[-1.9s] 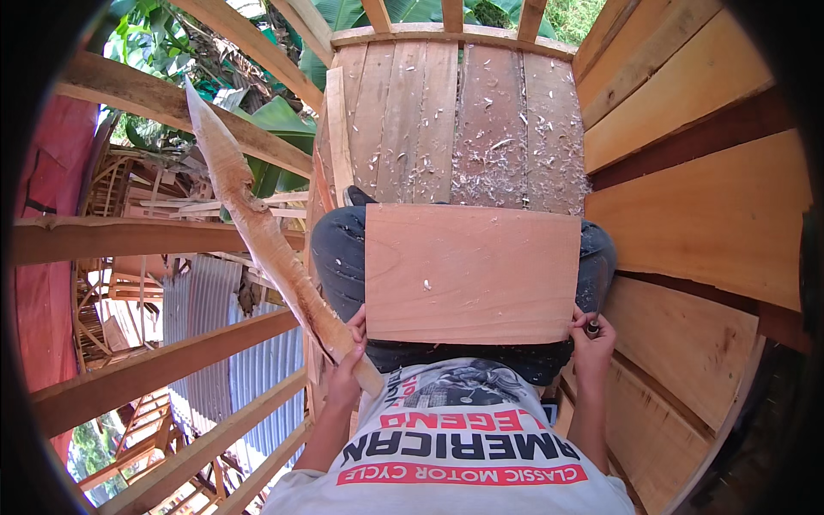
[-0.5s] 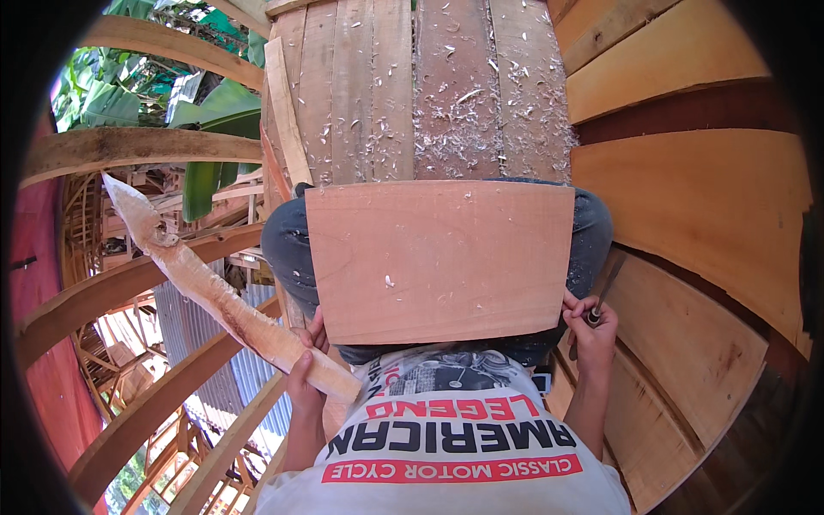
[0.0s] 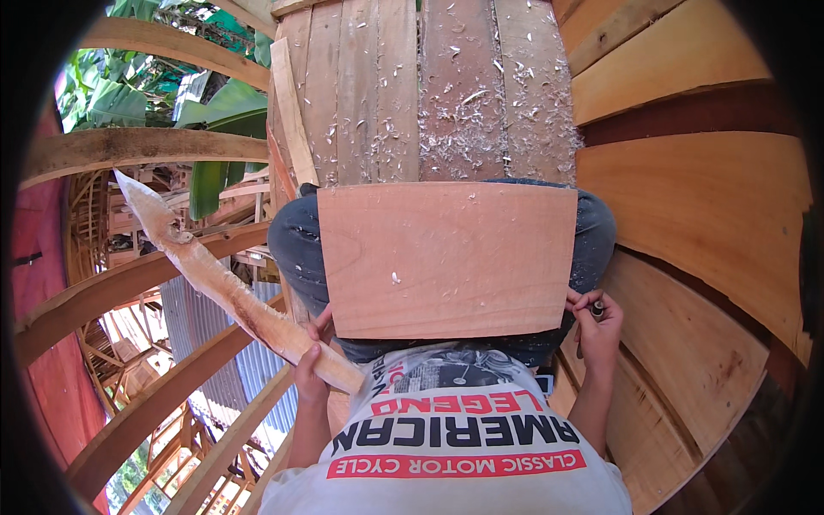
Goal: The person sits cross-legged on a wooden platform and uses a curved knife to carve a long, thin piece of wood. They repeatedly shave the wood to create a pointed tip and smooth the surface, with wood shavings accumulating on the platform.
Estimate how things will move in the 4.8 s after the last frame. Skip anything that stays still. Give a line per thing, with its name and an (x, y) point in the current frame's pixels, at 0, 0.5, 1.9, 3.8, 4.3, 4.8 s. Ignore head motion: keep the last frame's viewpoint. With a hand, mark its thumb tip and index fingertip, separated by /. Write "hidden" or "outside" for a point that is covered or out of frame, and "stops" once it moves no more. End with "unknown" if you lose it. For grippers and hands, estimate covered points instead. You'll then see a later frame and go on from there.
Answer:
long pointed piece of wood: (225, 291) (237, 199) (448, 185) (505, 169) (511, 177) (510, 167)
curved knife: (600, 296) (590, 234) (494, 193) (488, 246) (508, 208) (530, 216)
left hand: (318, 346)/(318, 336) (309, 363)/(297, 360) (375, 336)/(364, 325) (391, 373)/(386, 359) (396, 375)/(391, 362) (382, 377)/(380, 360)
right hand: (577, 303)/(580, 305) (580, 251)/(577, 254) (494, 211)/(528, 228) (499, 243)/(549, 242) (500, 226)/(544, 231) (541, 300)/(539, 295)

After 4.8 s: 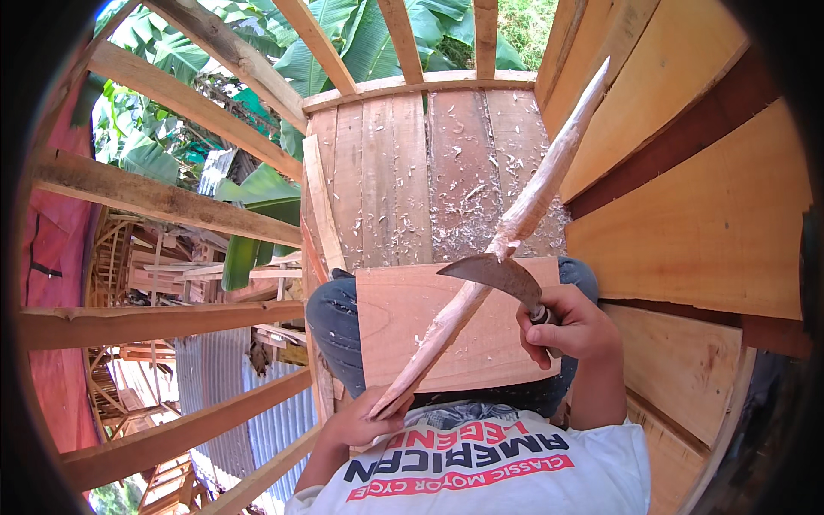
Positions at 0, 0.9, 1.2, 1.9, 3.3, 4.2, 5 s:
long pointed piece of wood: (502, 247) (525, 260) (535, 283) (528, 269) (524, 258) (533, 277) (538, 288)
curved knife: (510, 277) (525, 277) (632, 245) (531, 292) (536, 273) (557, 273) (611, 248)
left hand: (403, 425)/(402, 411) (414, 419)/(410, 409) (418, 432)/(418, 419) (408, 410)/(404, 394) (406, 411)/(407, 396) (415, 423)/(419, 409) (398, 424)/(409, 407)
right hand: (523, 336)/(524, 334) (513, 300)/(532, 314) (576, 258)/(576, 281) (507, 331)/(521, 335) (519, 291)/(534, 310) (534, 294)/(539, 297) (569, 259)/(577, 291)

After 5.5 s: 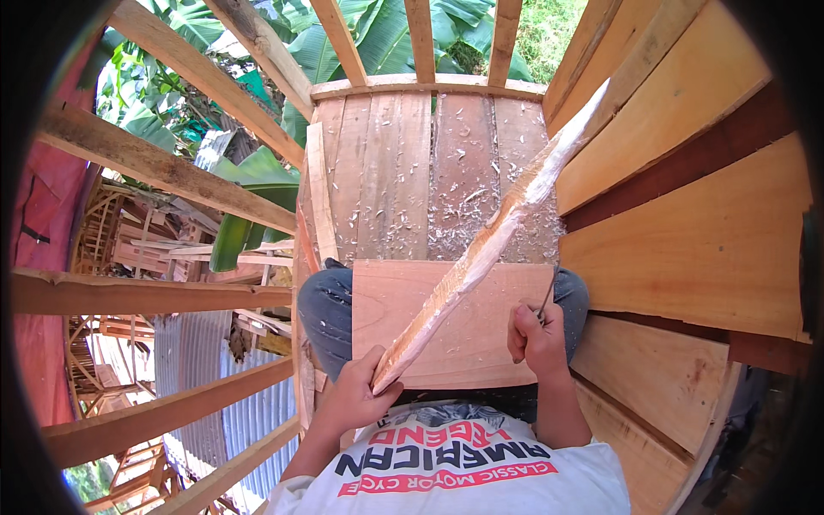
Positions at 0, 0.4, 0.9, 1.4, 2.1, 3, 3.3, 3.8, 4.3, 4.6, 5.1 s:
long pointed piece of wood: (492, 241) (509, 250) (505, 260) (497, 262) (509, 239) (516, 248) (513, 250) (513, 249) (507, 253) (515, 254) (497, 234)
curved knife: (546, 297) (524, 287) (511, 305) (545, 265) (498, 321) (505, 312) (508, 307) (511, 307) (495, 334) (506, 319) (504, 310)
left hand: (398, 387)/(390, 370) (400, 376)/(390, 361) (397, 384)/(384, 372) (398, 390)/(384, 371) (432, 375)/(422, 351) (432, 376)/(421, 349) (435, 385)/(415, 347) (433, 387)/(420, 357) (436, 390)/(422, 364) (440, 391)/(426, 363) (429, 383)/(410, 353)
right hand: (516, 302)/(524, 335) (512, 307)/(523, 309) (512, 311)/(527, 317) (538, 285)/(554, 311) (492, 336)/(506, 333) (497, 324)/(520, 323) (500, 318)/(530, 320) (500, 315)/(541, 317) (487, 347)/(513, 349) (491, 339)/(521, 341) (495, 330)/(522, 331)

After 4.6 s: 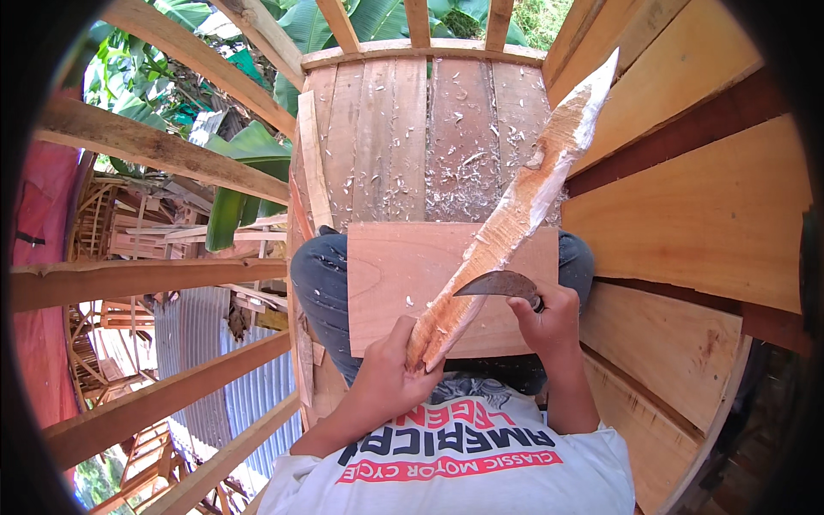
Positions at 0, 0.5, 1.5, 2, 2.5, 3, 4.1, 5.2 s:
long pointed piece of wood: (518, 214) (498, 192) (523, 197) (521, 201) (505, 198) (516, 197) (520, 213) (538, 229)
curved knife: (509, 283) (506, 273) (482, 298) (481, 301) (479, 281) (521, 254) (514, 256) (524, 284)
left hand: (440, 361)/(425, 331) (429, 352)/(408, 320) (430, 344)/(415, 313) (436, 346)/(422, 311) (434, 343)/(417, 316) (446, 352)/(432, 324) (439, 348)/(420, 313) (426, 363)/(410, 311)
right hand: (494, 304)/(525, 306) (498, 294)/(526, 295) (487, 293)/(520, 292) (477, 306)/(518, 299) (475, 290)/(509, 287) (531, 253)/(549, 267) (505, 274)/(536, 283) (514, 311)/(519, 313)

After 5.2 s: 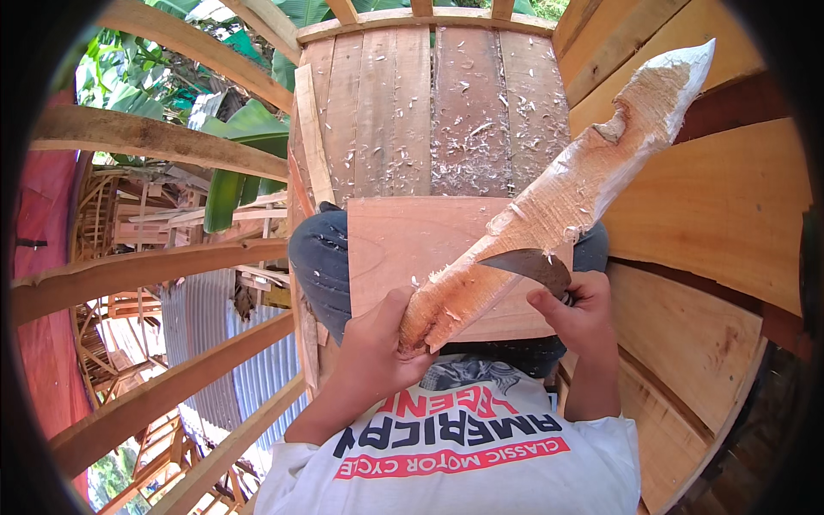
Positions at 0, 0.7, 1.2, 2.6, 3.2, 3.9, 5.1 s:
long pointed piece of wood: (554, 206) (522, 210) (531, 203) (481, 179) (511, 183) (514, 175) (516, 177)
curved knife: (538, 265) (645, 225) (513, 285) (615, 224) (654, 210) (612, 216) (504, 237)
left hand: (433, 349)/(415, 293) (440, 356)/(429, 323) (432, 343)/(421, 305) (400, 327)/(393, 299) (412, 337)/(404, 314) (416, 334)/(413, 304) (416, 326)/(410, 296)
right hand: (527, 295)/(532, 297) (588, 228)/(583, 254) (523, 349)/(535, 346) (571, 288)/(564, 302) (585, 253)/(582, 258) (559, 258)/(555, 266) (507, 301)/(509, 310)

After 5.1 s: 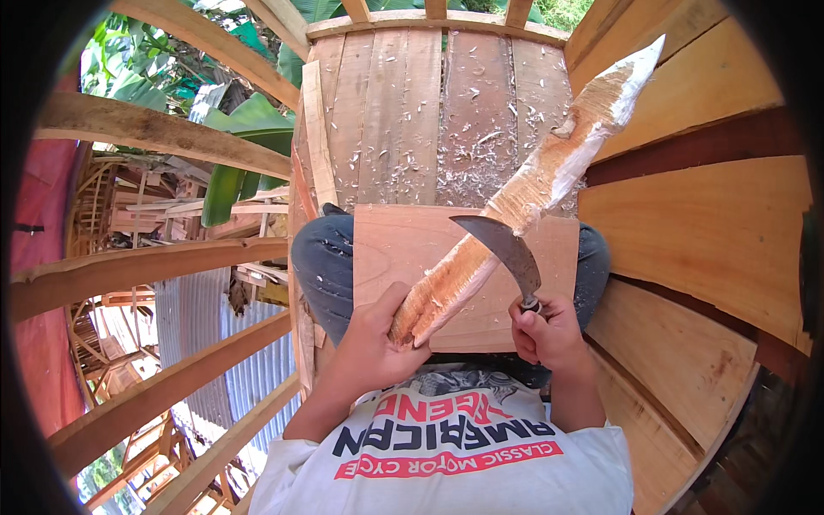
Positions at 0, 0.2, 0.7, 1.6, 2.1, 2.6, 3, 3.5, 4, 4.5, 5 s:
long pointed piece of wood: (528, 193) (524, 195) (520, 198) (523, 203) (515, 204) (531, 207) (519, 206) (529, 212) (528, 202) (496, 192) (547, 230)
curved knife: (512, 252) (588, 275) (510, 261) (508, 261) (643, 234) (510, 262) (478, 295) (630, 238) (510, 263) (593, 258) (621, 245)
left hand: (421, 337)/(416, 307) (424, 347)/(416, 321) (414, 340)/(410, 311) (422, 346)/(412, 322) (418, 351)/(414, 325) (425, 353)/(423, 326) (419, 343)/(413, 315) (437, 377)/(436, 348) (427, 349)/(421, 320) (416, 355)/(411, 327) (448, 386)/(449, 358)
right hand: (513, 317)/(513, 324) (554, 272)/(550, 282) (526, 310)/(520, 333) (517, 310)/(517, 329) (602, 278)/(583, 294) (517, 299)/(520, 311) (495, 350)/(502, 357) (578, 257)/(572, 271) (509, 318)/(513, 328) (558, 304)/(557, 317) (575, 270)/(581, 279)

